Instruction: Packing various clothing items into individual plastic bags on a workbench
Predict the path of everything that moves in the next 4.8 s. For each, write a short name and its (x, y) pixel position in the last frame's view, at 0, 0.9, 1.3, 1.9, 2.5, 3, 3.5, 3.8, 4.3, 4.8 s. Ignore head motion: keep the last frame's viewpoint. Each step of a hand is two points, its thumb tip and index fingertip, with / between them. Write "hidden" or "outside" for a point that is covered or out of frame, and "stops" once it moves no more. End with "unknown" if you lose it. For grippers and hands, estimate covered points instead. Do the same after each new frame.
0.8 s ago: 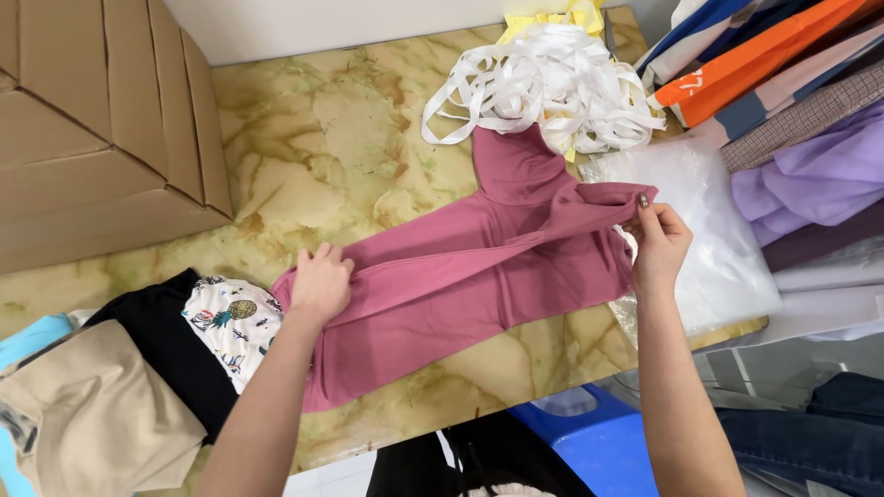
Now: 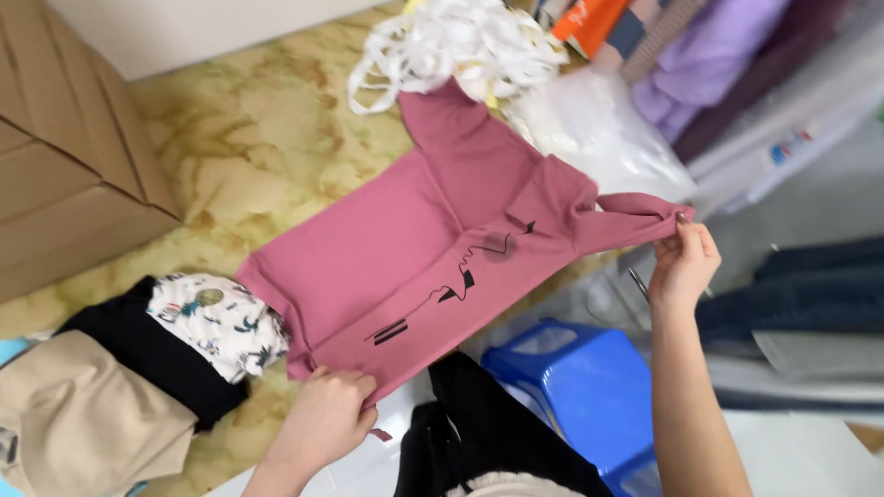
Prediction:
pink printed T-shirt: (435, 262) (429, 261) (431, 256) (420, 255) (419, 254) (399, 230) (404, 208) (408, 214) (410, 216) (419, 211)
left hand: (365, 409)/(358, 410) (375, 309)/(356, 290) (313, 265)/(293, 248) (298, 259)/(281, 255) (265, 257)/(264, 261) (243, 232)/(234, 230) (355, 204)/(332, 179) stops
right hand: (681, 222)/(676, 237) (634, 319)/(628, 317) (565, 240)/(582, 224) (491, 144)/(500, 120) (487, 115)/(490, 110) (451, 84)/(450, 80) (461, 192)/(463, 162) (479, 174)/(483, 147) (480, 214)/(481, 185) (512, 239)/(511, 210)

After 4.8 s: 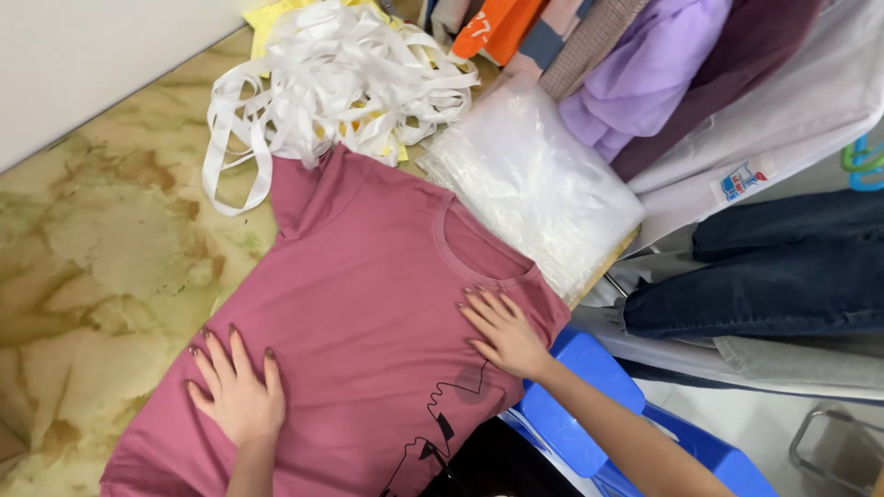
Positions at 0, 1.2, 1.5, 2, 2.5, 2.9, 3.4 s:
pink printed T-shirt: (352, 345) (391, 340) (400, 362) (411, 420) outside outside outside
left hand: (268, 355)/(231, 330) (457, 224)/(459, 207) (443, 246)/(451, 227) (399, 293)/(401, 290) outside outside outside
right hand: (470, 340)/(460, 306) (536, 293)/(545, 289) (557, 291)/(564, 291) (571, 334)/(575, 311) (639, 412)/(638, 401) outside outside

